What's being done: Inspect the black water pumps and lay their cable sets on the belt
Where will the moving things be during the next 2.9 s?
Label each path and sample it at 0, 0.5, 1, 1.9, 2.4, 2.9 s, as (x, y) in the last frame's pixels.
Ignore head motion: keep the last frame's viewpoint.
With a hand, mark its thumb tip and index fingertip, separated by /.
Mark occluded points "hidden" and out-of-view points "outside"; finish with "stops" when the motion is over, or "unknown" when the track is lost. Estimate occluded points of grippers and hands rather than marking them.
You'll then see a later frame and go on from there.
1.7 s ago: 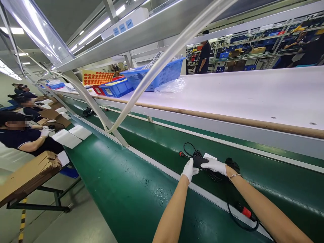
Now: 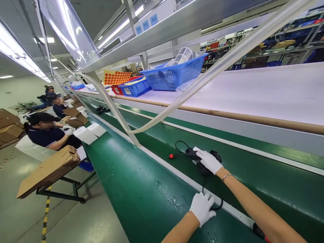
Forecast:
black water pump with cable set: (211, 162) (216, 160) outside stops
left hand: (217, 208)/(214, 196) (193, 165)/(192, 159) outside (201, 213)/(199, 205) (200, 205)/(192, 197) unknown
right hand: (195, 159)/(194, 155) outside unknown

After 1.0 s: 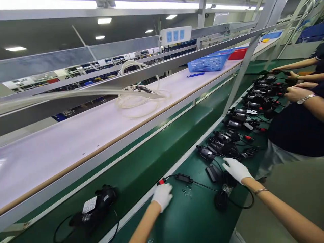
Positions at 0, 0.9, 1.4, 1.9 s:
black water pump with cable set: (223, 196) (211, 147) (207, 189) (226, 144)
left hand: (167, 187)/(164, 187) outside outside (216, 154)/(209, 148)

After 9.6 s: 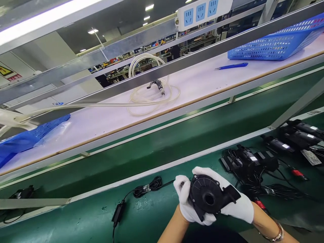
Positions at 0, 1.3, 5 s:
black water pump with cable set: (208, 194) (210, 198) (189, 139)
left hand: (210, 216)/(190, 187) (216, 222)/(186, 191) (134, 177)/(137, 178)
right hand: (204, 210)/(195, 171) (215, 216)/(195, 175) (176, 144)/(178, 150)

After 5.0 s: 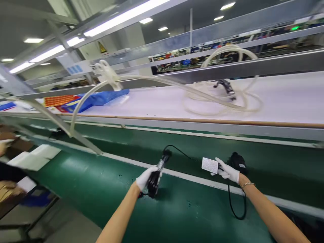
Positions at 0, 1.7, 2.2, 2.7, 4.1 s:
black water pump with cable set: (237, 164) (195, 157) (190, 155) (188, 151) (172, 148)
left hand: (159, 168)/(160, 171) (168, 182)/(179, 182) (166, 182)/(176, 183) (168, 175)/(174, 176) (162, 135)/(160, 136)

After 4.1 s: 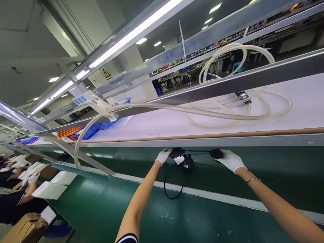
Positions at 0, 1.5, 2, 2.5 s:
black water pump with cable set: (186, 163) (175, 161) stops
left hand: (172, 149)/(170, 149) outside outside outside
right hand: (213, 154)/(214, 152) outside unknown

